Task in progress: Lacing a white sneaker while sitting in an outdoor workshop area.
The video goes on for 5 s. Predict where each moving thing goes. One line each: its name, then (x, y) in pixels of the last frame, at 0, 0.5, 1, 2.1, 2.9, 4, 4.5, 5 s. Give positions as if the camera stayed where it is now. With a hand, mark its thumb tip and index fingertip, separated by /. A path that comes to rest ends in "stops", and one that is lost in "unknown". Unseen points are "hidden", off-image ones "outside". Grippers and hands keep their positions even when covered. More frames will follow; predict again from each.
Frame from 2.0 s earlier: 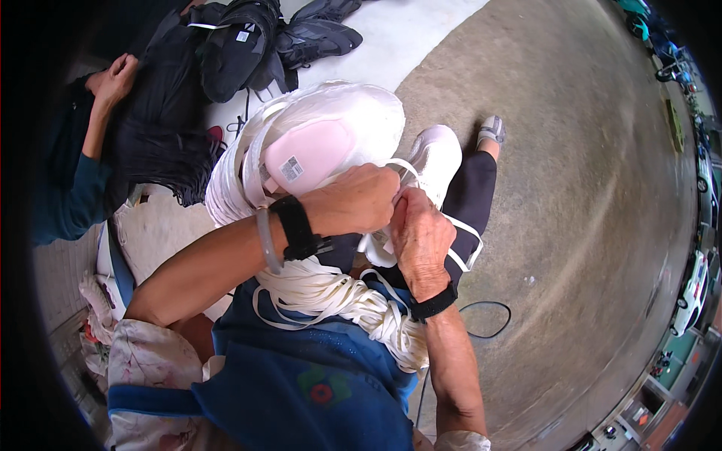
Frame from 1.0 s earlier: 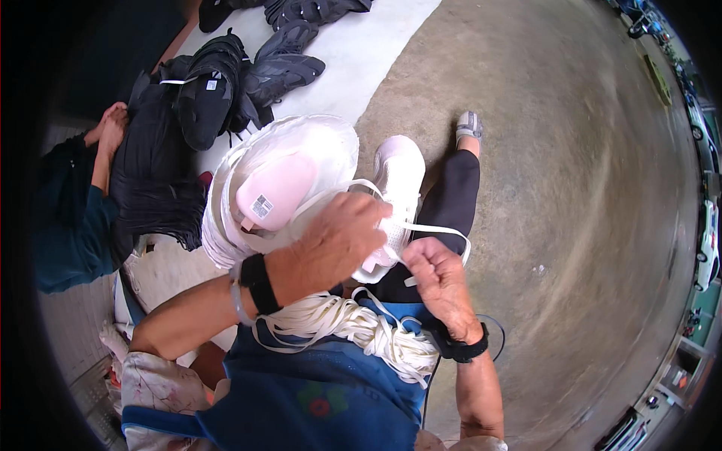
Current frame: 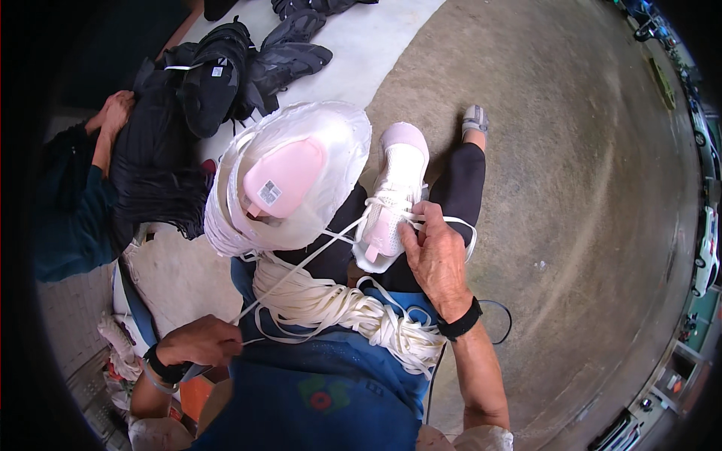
white flat shoelace: (384, 203) (394, 204) (394, 200) (393, 200) (398, 203) (398, 202) (401, 207) (408, 206)
left hand: (240, 351)/(237, 355) (350, 259)/(351, 244) (377, 196)/(375, 194) (379, 197)/(378, 196) (381, 211)/(372, 204) (394, 254)/(391, 269) (359, 277)/(366, 273) (101, 179)/(101, 153)
right hand: (406, 228)/(418, 215) (420, 224)/(429, 214) (420, 223)/(427, 225) (362, 263)/(362, 252) (410, 238)/(426, 223) (416, 233)/(424, 241) (456, 233)/(460, 231) (432, 228)/(433, 224)

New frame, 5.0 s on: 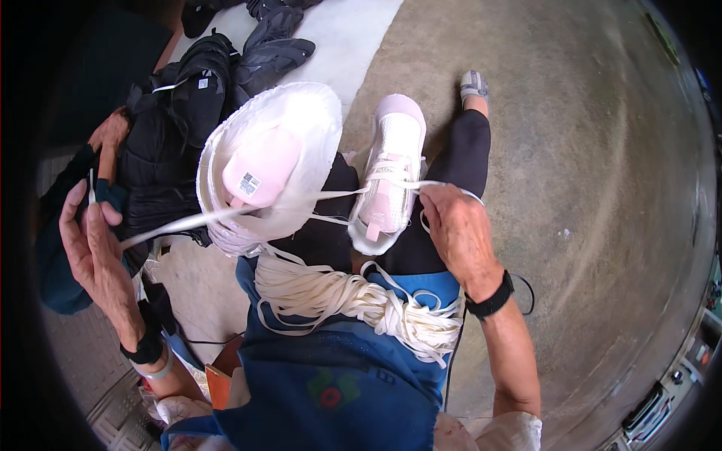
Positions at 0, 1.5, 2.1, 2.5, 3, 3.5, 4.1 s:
white flat shoelace: (386, 180) (408, 180) (406, 178) (408, 179) (386, 183) (393, 187) (387, 180)
left hand: (93, 208)/(90, 186) (398, 198)/(396, 186) (392, 200)/(386, 192) (401, 200)/(395, 191) (348, 224)/(343, 219) (372, 262)/(359, 270) (397, 225)/(398, 226)
right hand: (428, 202)/(429, 197) (415, 205)/(425, 196) (413, 207)/(427, 195) (414, 210)/(417, 197) (412, 214)/(411, 188) (367, 300)/(347, 292) (404, 235)/(398, 231)

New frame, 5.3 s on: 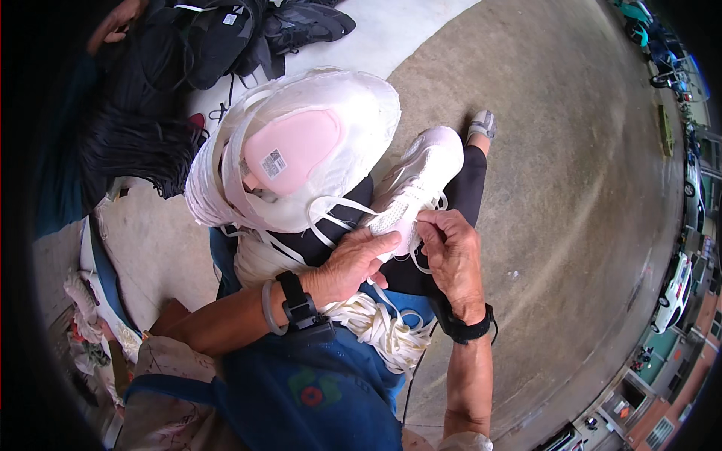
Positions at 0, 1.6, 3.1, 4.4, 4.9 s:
white flat shoelace: (411, 201) (410, 211) (407, 213) (423, 226) (428, 204)
left hand: (395, 235)/(400, 239) (390, 221)/(391, 245) (342, 234)/(344, 226) (409, 226)/(417, 216) (409, 212)/(414, 211)
right hand: (424, 229)/(421, 221) (284, 340)/(274, 316) (429, 228)/(434, 220) (423, 238)/(423, 230) (436, 223)/(430, 209)

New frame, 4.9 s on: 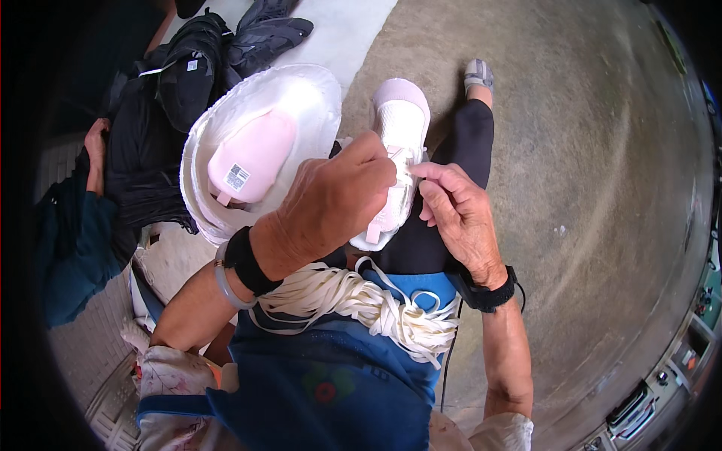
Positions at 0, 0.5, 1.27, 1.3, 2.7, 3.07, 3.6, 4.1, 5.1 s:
white and pink sneaker upper: (399, 160) (395, 159) (389, 165) (388, 165) (394, 162) (392, 163) (389, 166) (392, 165) (357, 175)
white flat shoelace: (403, 171) (391, 189) (373, 183) (371, 183) (386, 166) (385, 170) (372, 186) (374, 187) (347, 204)
left hand: (378, 186)/(380, 183) (370, 195)/(374, 184) (323, 177)/(324, 172) (315, 178)/(317, 173) (358, 202)/(364, 199) (353, 213)/(360, 209) (334, 236)/(334, 233) (346, 228)/(340, 222) (326, 267)/(327, 257)
right hand: (423, 190)/(412, 176) (399, 200)/(398, 190) (406, 201)/(407, 192) (404, 201)/(404, 190) (417, 206)/(418, 197) (413, 206)/(416, 184) (412, 209)/(410, 180) (413, 197)/(421, 189) (343, 268)/(345, 258)

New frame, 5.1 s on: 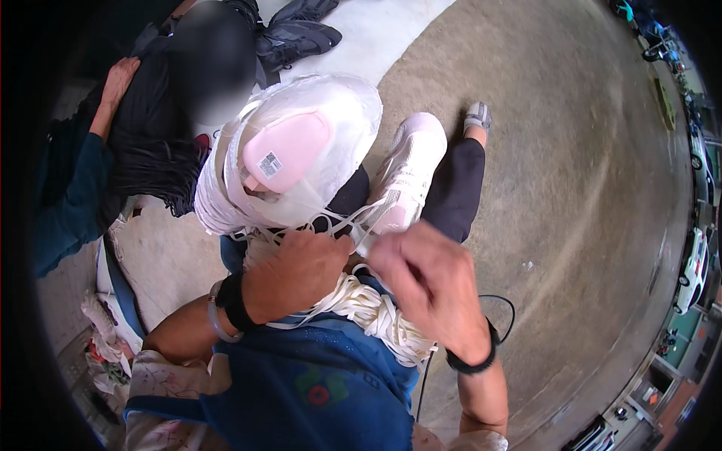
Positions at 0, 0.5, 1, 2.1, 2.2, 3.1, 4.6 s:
white flat shoelace: (377, 207) (351, 209) (382, 197) (394, 235) (384, 224) (406, 192) (406, 182)
left hand: (336, 264)/(339, 254) (330, 282)/(328, 275) (180, 257)/(193, 278) (322, 218)/(308, 251) (312, 230)/(293, 242) (394, 222)/(389, 218) (382, 196)/(380, 192)
right hand: (379, 259)/(382, 251) (371, 212)/(365, 200) (585, 181)/(513, 197) (532, 235)/(478, 221) (478, 238)/(449, 234) (403, 253)/(392, 239) (394, 227)/(384, 243)

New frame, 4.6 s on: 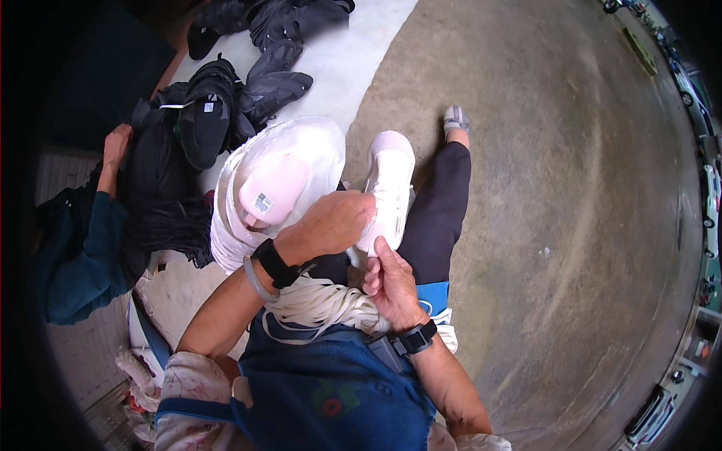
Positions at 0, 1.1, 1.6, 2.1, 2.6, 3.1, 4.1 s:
white flat shoelace: (384, 196) (379, 193) (386, 196) (387, 202) (386, 199) (380, 210) (377, 215)
left hand: (365, 213)/(363, 210) (375, 209)/(372, 206) (376, 208)/(371, 206) (378, 212)/(372, 207) (377, 210)/(372, 209) (362, 212)/(361, 202) (353, 233)/(346, 233)
right hand: (382, 239)/(377, 255) (385, 263)/(377, 274) (400, 215)/(401, 209) (399, 219)/(399, 210) (402, 215)/(402, 208) (427, 210)/(424, 214) (411, 230)/(412, 217)

